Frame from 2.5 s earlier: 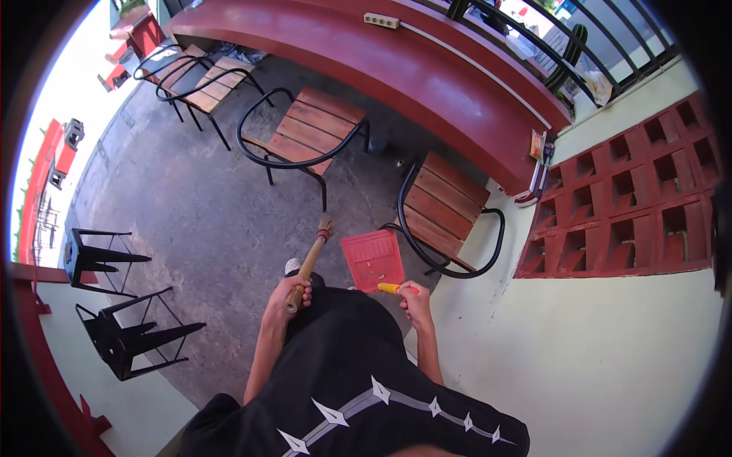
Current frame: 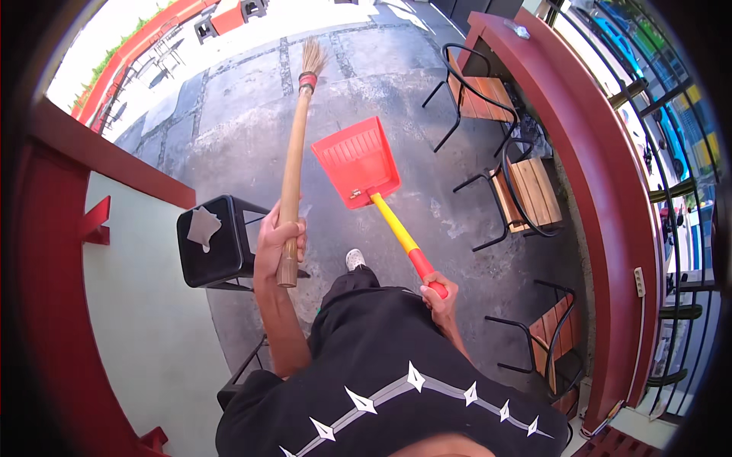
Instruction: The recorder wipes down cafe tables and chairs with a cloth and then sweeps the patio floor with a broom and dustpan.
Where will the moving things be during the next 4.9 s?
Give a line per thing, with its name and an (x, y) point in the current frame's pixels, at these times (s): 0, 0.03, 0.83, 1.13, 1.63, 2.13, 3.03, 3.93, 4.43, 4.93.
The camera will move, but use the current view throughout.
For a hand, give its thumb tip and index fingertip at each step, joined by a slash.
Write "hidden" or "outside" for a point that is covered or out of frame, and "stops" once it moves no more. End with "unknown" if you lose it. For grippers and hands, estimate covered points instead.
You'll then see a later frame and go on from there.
straw broom with wooden handle: (295, 160) (294, 141) (341, 45) (355, 0) (392, 5) outside outside outside outside outside
red dustpan with yellow handle: (360, 171) (360, 159) (381, 46) (393, 14) (407, 4) (421, 3) outside outside outside outside
left hand: (300, 226)/(303, 196) (300, 208)/(303, 178) (339, 63)/(343, 64) (355, 16)/(357, 17) (392, 12)/(394, 15) outside outside outside outside outside
right hand: (426, 288)/(427, 289) (426, 278)/(427, 279) (424, 93)/(426, 95) (427, 61)/(428, 63) (436, 28)/(438, 29) (442, 16)/(443, 16) outside outside outside outside

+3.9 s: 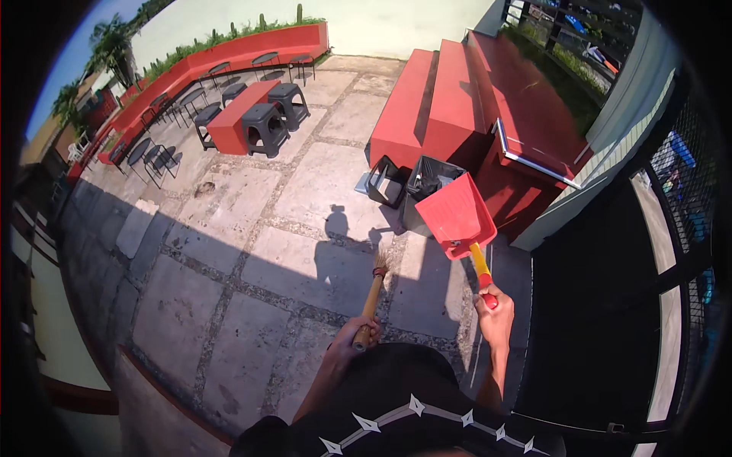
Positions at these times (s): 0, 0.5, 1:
straw broom with wooden handle: (373, 297) (343, 227) (366, 200)
red dustpan with yellow handle: (459, 221) (444, 163) (439, 184)
left hand: (372, 323)/(374, 320) (352, 231)/(350, 235) (382, 213)/(382, 215)
right hand: (480, 298)/(482, 297) (457, 225)/(458, 223) (467, 241)/(474, 235)

